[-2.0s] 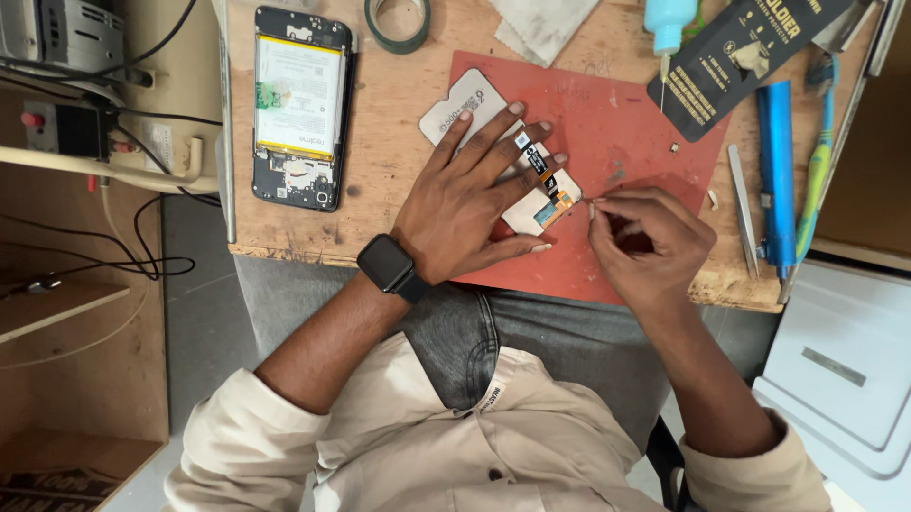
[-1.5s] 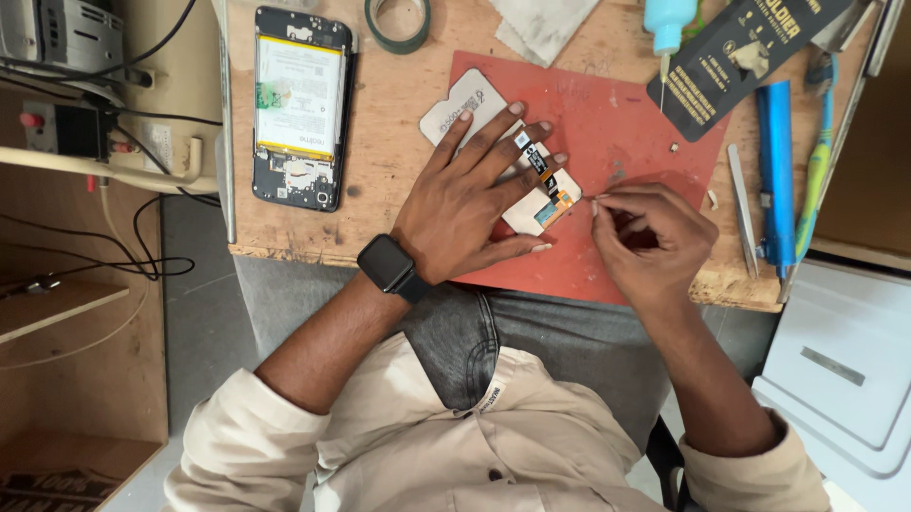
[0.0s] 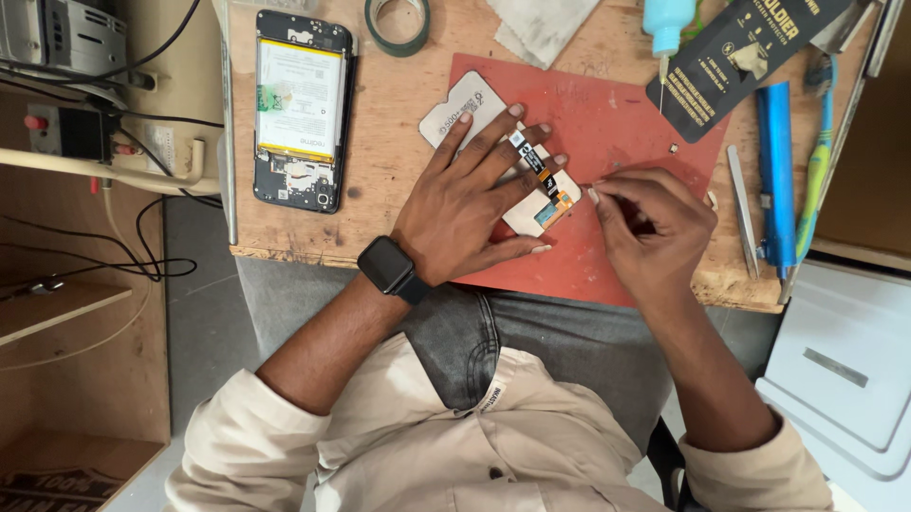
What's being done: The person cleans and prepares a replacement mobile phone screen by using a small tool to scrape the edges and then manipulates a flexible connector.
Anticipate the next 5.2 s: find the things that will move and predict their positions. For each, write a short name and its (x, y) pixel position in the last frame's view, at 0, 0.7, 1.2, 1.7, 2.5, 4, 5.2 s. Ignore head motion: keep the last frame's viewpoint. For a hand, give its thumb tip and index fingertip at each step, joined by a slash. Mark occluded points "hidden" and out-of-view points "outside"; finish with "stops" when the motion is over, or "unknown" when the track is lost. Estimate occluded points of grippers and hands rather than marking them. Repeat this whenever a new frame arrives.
replacement phone screen with flex cable: (501, 158) (502, 157) (502, 157) (500, 156) (485, 168) (518, 201) (517, 199)
small thin scraper blade: (588, 186) (591, 193) (593, 196) (587, 192) (683, 201) (563, 118) (563, 117)
left hand: (544, 252)/(562, 159) (548, 250)/(563, 158) (546, 253)/(559, 161) (545, 249)/(561, 160) (510, 225)/(543, 135) (540, 253)/(539, 173) (537, 250)/(539, 175)
right hand: (601, 192)/(606, 185) (604, 195)/(605, 188) (607, 197)/(601, 189) (609, 201)/(599, 190) (693, 202)/(698, 203) (580, 115)/(578, 105) (582, 116)/(580, 107)

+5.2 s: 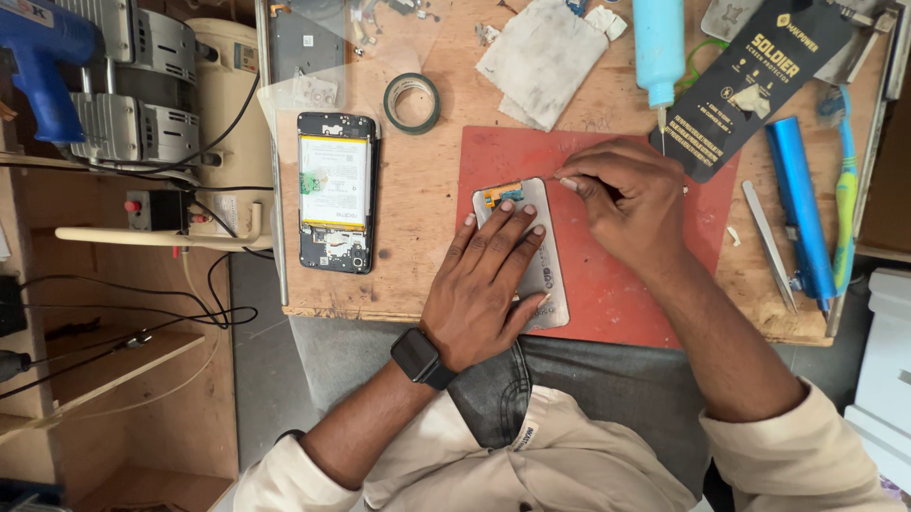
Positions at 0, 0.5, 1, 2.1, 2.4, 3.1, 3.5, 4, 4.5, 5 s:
replacement phone screen with flex cable: (520, 253) (522, 254) (521, 255) (518, 261) (518, 264) (519, 262) (520, 261) (517, 259) (511, 202) (506, 208)
small thin scraper blade: (557, 178) (558, 177) (556, 178) (552, 192) (578, 304) (572, 319) (575, 321) (586, 320) (585, 306) (568, 273)
left hand: (542, 299)/(537, 231) (543, 299)/(539, 229) (542, 300)/(540, 231) (539, 303)/(535, 233) (539, 303)/(536, 235) (538, 302)/(536, 236) (540, 303)/(538, 236) (519, 351)/(539, 252) (551, 332)/(561, 273) (521, 324)/(511, 243)
right hand: (575, 175)/(570, 169) (573, 173)/(569, 170) (576, 175)/(570, 173) (577, 196)/(567, 192) (589, 300)/(582, 295) (588, 319)/(582, 312) (586, 322)/(582, 314) (600, 321)/(596, 313) (599, 310)/(598, 298) (581, 280)/(582, 270)

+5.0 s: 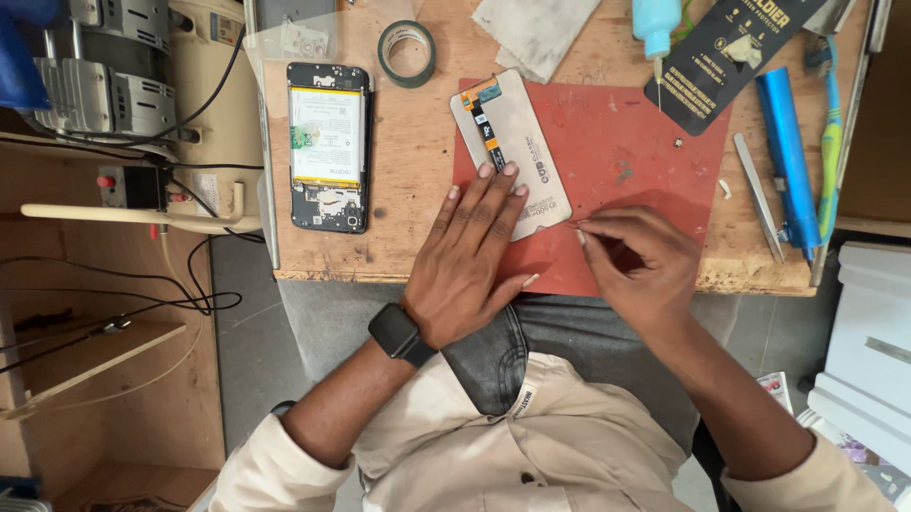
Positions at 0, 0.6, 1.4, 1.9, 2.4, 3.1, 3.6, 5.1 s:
replacement phone screen with flex cable: (511, 156) (510, 156) (509, 156) (508, 153) (510, 156) (508, 156) (509, 155) (524, 172)
small thin scraper blade: (575, 223) (563, 227) (557, 226) (543, 227) (546, 226) (547, 226) (534, 233) (654, 229)
left hand: (528, 278)/(517, 192) (536, 281)/(520, 188) (534, 279)/(520, 190) (533, 278)/(520, 188) (534, 278)/(519, 189) (533, 280)/(519, 190) (530, 280)/(520, 189) (543, 218)/(526, 121)
right hand: (588, 231)/(590, 220) (568, 234)/(570, 224) (567, 230)/(563, 222) (552, 232)/(552, 225) (557, 228)/(553, 222) (551, 230)/(553, 222) (540, 237)/(538, 230) (671, 218)/(671, 202)

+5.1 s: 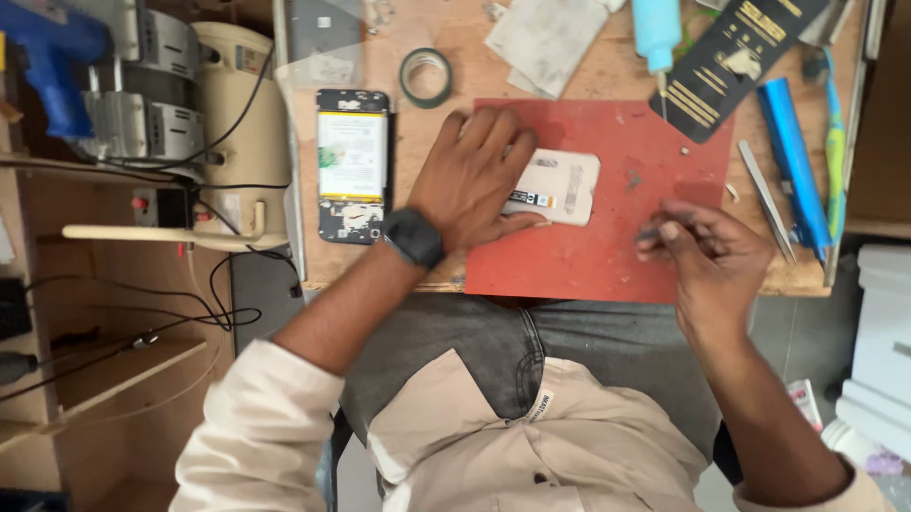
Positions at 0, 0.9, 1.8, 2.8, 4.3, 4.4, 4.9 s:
replacement phone screen with flex cable: (524, 182) (535, 204) (533, 204) (533, 206) (518, 201) stops
small thin scraper blade: (651, 233) (598, 215) (605, 207) (611, 215) (597, 215) (596, 216) (563, 233)
left hand: (544, 225)/(525, 136) (531, 251)/(524, 177) (527, 249)/(524, 178) (526, 250)/(522, 177) (522, 305)/(541, 283) (501, 269)/(510, 223) (499, 251)/(499, 190)
right hand: (666, 223)/(665, 207) (599, 222)/(610, 223) (613, 208)/(622, 208) (615, 213)/(622, 212) (611, 219)/(617, 214) (608, 221)/(615, 217) (583, 239)/(591, 242)

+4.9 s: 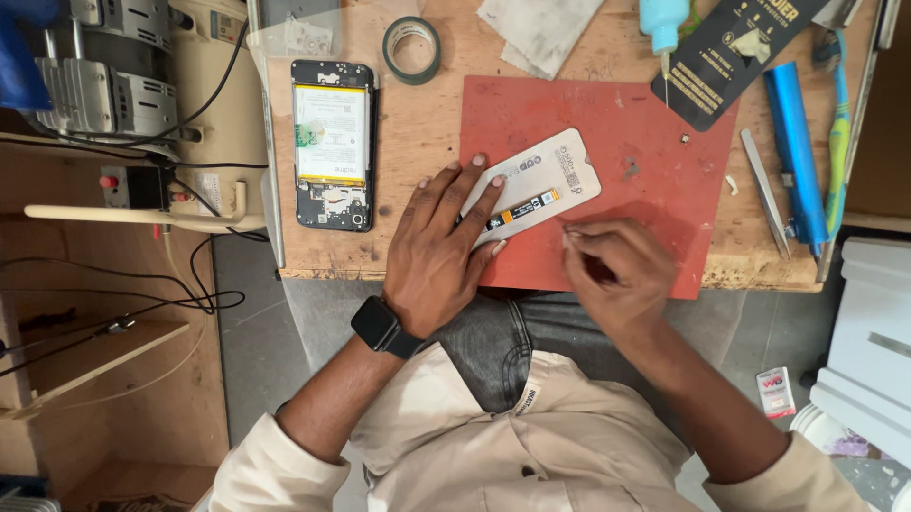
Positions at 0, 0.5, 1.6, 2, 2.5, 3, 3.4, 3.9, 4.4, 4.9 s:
small thin scraper blade: (564, 225) (571, 216) (586, 209) (524, 237) (553, 222) (487, 265) (481, 269) (474, 270) (475, 271) (496, 280)
left hand: (497, 245)/(497, 180) (495, 246)/(493, 181) (494, 248)/(495, 181) (475, 277)/(488, 194) (460, 283)/(490, 202) (444, 263)/(491, 201) (440, 257)/(489, 201) (439, 258)/(489, 201) (438, 258)/(491, 201) (461, 215)/(471, 168)
right hand: (585, 231)/(594, 234) (570, 231)/(581, 230) (585, 213)/(598, 212) (546, 238)/(556, 240) (545, 236)/(554, 231) (502, 267)/(510, 268) (486, 276)/(493, 275) (484, 278)/(483, 268) (485, 277)/(485, 269) (502, 279)/(503, 272)

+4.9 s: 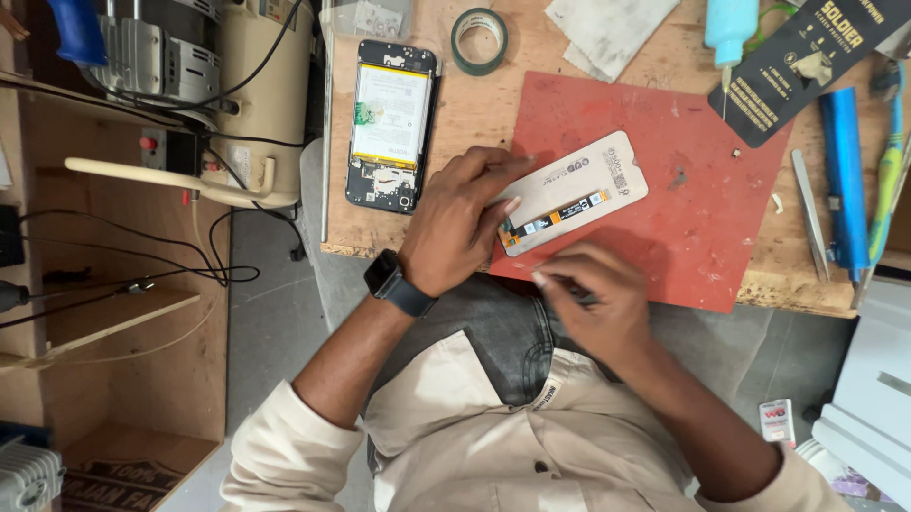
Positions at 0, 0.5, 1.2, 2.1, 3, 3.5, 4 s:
replacement phone screen with flex cable: (567, 193) (573, 198) (517, 173) (527, 257) (432, 295) stops
small thin scraper blade: (537, 273) (660, 206) (715, 190) hidden (475, 230) (425, 232) (425, 233)
left hand: (513, 205)/(531, 159) (561, 231)/(518, 151) (522, 216)/(515, 184) (443, 271)/(456, 215) (424, 286)/(428, 290) (419, 277)/(423, 292) (422, 276)/(422, 294)
right hand: (542, 273)/(545, 266) (670, 214)/(674, 215) (708, 202)/(719, 201) (604, 252)/(599, 241) (486, 222)/(473, 217) (442, 234)/(429, 222) (446, 234)/(429, 227)

